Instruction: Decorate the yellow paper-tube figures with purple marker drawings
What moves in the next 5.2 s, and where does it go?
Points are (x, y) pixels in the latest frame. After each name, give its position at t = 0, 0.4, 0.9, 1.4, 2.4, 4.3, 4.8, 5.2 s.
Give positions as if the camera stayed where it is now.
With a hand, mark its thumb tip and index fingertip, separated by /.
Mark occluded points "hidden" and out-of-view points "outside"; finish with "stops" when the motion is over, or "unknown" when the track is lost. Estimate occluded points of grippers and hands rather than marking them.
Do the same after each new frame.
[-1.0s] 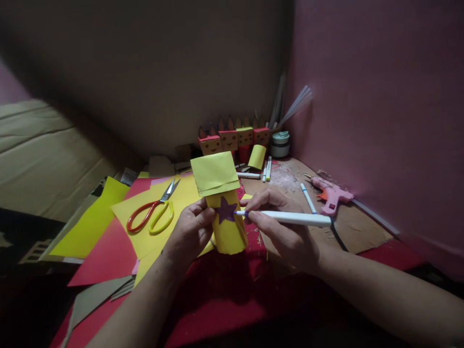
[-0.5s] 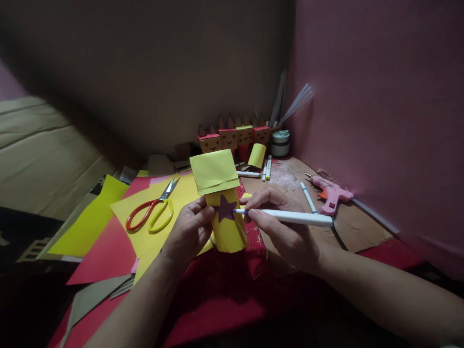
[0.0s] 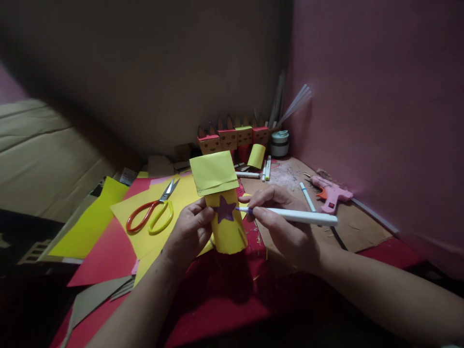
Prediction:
yellow paper-tube figure with box head and purple star: (222, 201) (221, 199) (223, 195) (223, 185) hidden (229, 192) stops
white marker with purple tip: (289, 216) (278, 209) (254, 213) (263, 205) (302, 205) (289, 211) stops
left hand: (219, 207)/(227, 200) (218, 205)/(224, 197) (220, 199)/(225, 192) (239, 233)/(233, 191) unknown
right hand: (252, 210)/(252, 212) (244, 203)/(251, 189) (226, 227)/(238, 191) (233, 213)/(246, 186) (265, 187)/(252, 189) (247, 205)/(253, 204) stops

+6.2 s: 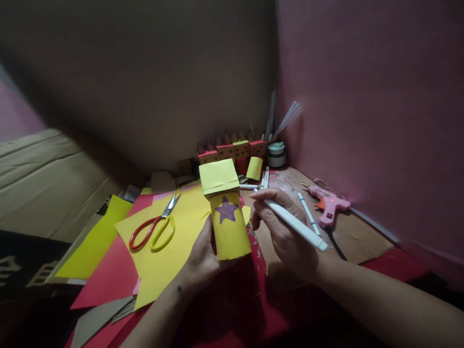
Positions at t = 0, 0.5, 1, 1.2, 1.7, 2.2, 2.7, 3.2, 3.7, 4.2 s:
yellow paper-tube figure with box head and purple star: (225, 207) (223, 205) (216, 200) (215, 199) (218, 201) (219, 203) (211, 200) (219, 200) (225, 194) (222, 197)
white marker with purple tip: (290, 219) (287, 216) (292, 206) (294, 209) (291, 215) (284, 214) (284, 225) (264, 236) (268, 220) (267, 230)
left hand: (251, 245)/(239, 220) (249, 244)/(236, 219) (237, 232)/(232, 212) (238, 231)/(232, 214) (246, 236)/(233, 216) (248, 240)/(234, 214) (238, 227)/(229, 212) (249, 225)/(241, 211) (242, 233)/(227, 204) (237, 226)/(227, 207)
right hand: (257, 202)/(251, 200) (249, 207)/(254, 197) (253, 199)/(261, 193) (253, 202)/(261, 197) (255, 203)/(258, 203) (252, 202)/(254, 200) (252, 208)/(250, 208) (244, 231)/(241, 209) (242, 217)/(250, 203) (242, 226)/(245, 208)

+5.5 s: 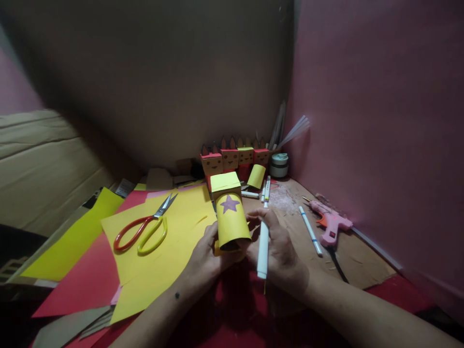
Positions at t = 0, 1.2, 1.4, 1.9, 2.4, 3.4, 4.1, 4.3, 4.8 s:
yellow paper-tube figure with box head and purple star: (229, 208) (231, 209) (230, 210) (232, 209) (232, 209) (230, 208) (219, 206) (219, 210) (221, 217)
white marker with purple tip: (263, 244) (270, 243) (286, 235) (298, 225) (292, 221) (273, 240) (338, 258) (300, 266) (299, 271)
left hand: (247, 247)/(238, 224) (248, 246)/(234, 221) (247, 248)/(229, 218) (228, 239)/(209, 208) (228, 252)/(224, 227) (222, 202)/(237, 206) (214, 212)/(223, 207) (213, 217)/(222, 211) (216, 226)/(225, 214)
right hand: (242, 243)/(247, 220) (241, 239)/(250, 219) (257, 221)/(259, 211) (267, 212)/(270, 209) (257, 215)/(259, 216) (256, 242)/(251, 217) (280, 228)/(266, 217) (262, 247)/(251, 232) (259, 255)/(256, 253)

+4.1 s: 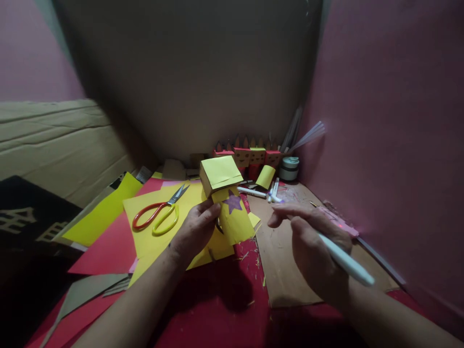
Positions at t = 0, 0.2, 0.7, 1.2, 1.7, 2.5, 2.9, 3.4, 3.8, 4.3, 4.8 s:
yellow paper-tube figure with box head and purple star: (229, 199) (229, 203) (231, 209) (231, 210) (232, 212) (232, 212) (232, 213) (235, 214) stops
white marker with purple tip: (337, 253) (301, 256) (300, 262) (301, 267) (302, 267) (303, 267) (304, 267) (302, 266) (300, 269) (300, 272) (303, 275)
left hand: (225, 203)/(233, 200) (224, 207)/(232, 204) (227, 215)/(235, 207) (227, 217)/(234, 209) (230, 217)/(235, 209) (229, 218)/(235, 209) (229, 220)/(235, 210) (230, 221)/(237, 211) stops
right hand: (286, 223)/(275, 211) (268, 238)/(260, 221) (263, 245)/(261, 243) (257, 243)/(268, 249) (260, 244)/(270, 250) (260, 244)/(269, 251) (261, 246)/(269, 252) (260, 245)/(264, 246) (259, 246)/(263, 249) (257, 255)/(262, 254) (261, 260)/(264, 259)

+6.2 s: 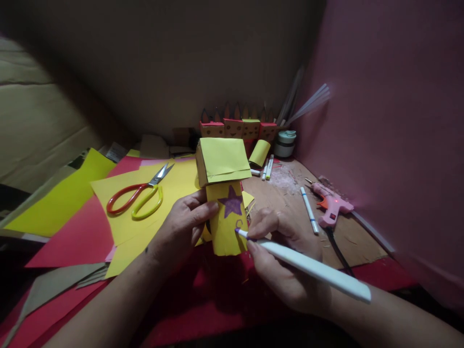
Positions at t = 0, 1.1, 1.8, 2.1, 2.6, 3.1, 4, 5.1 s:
white marker with purple tip: (303, 263) (304, 260) (308, 253) (307, 255) (307, 261) (310, 257) (311, 254) (304, 238)
left hand: (222, 205)/(232, 190) (224, 205)/(230, 196) (224, 203)/(230, 195) (225, 204)/(230, 197) (224, 204)/(232, 197) (223, 206)/(231, 195) (227, 203)/(227, 201) (224, 202)/(226, 202)
right hand: (252, 245)/(256, 245) (252, 248)/(259, 256) (257, 241)/(263, 245) (257, 242)/(261, 246) (255, 249)/(264, 258) (258, 250)/(268, 257) (258, 244)/(269, 249) (260, 232)/(265, 235)

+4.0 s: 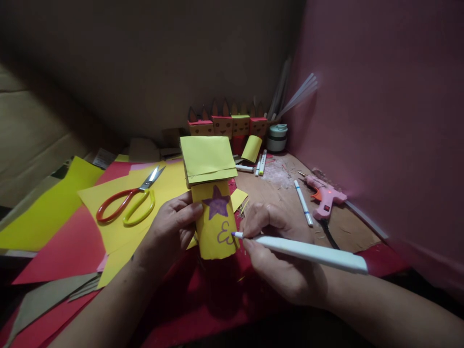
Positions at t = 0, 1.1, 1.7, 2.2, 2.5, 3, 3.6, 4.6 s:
yellow paper-tube figure with box head and purple star: (213, 197) (213, 196) (213, 196) (214, 198) (212, 197) (204, 194) (207, 195) (210, 196)
white marker with purple tip: (300, 249) (293, 233) (297, 238) (296, 244) (304, 241) (299, 244) (290, 242) (295, 241)
left hand: (214, 204)/(216, 200) (211, 203)/(215, 202) (211, 204)/(216, 202) (210, 204)/(217, 202) (209, 204)/(213, 205) (201, 202)/(211, 194) (211, 206)/(217, 197) (209, 207)/(215, 199)
right hand: (247, 243)/(257, 247) (249, 230)/(255, 234) (247, 229)/(254, 230) (247, 239)/(254, 238) (248, 233)/(257, 234) (243, 236)/(248, 232) (237, 234)/(243, 234) (241, 229)/(250, 230)

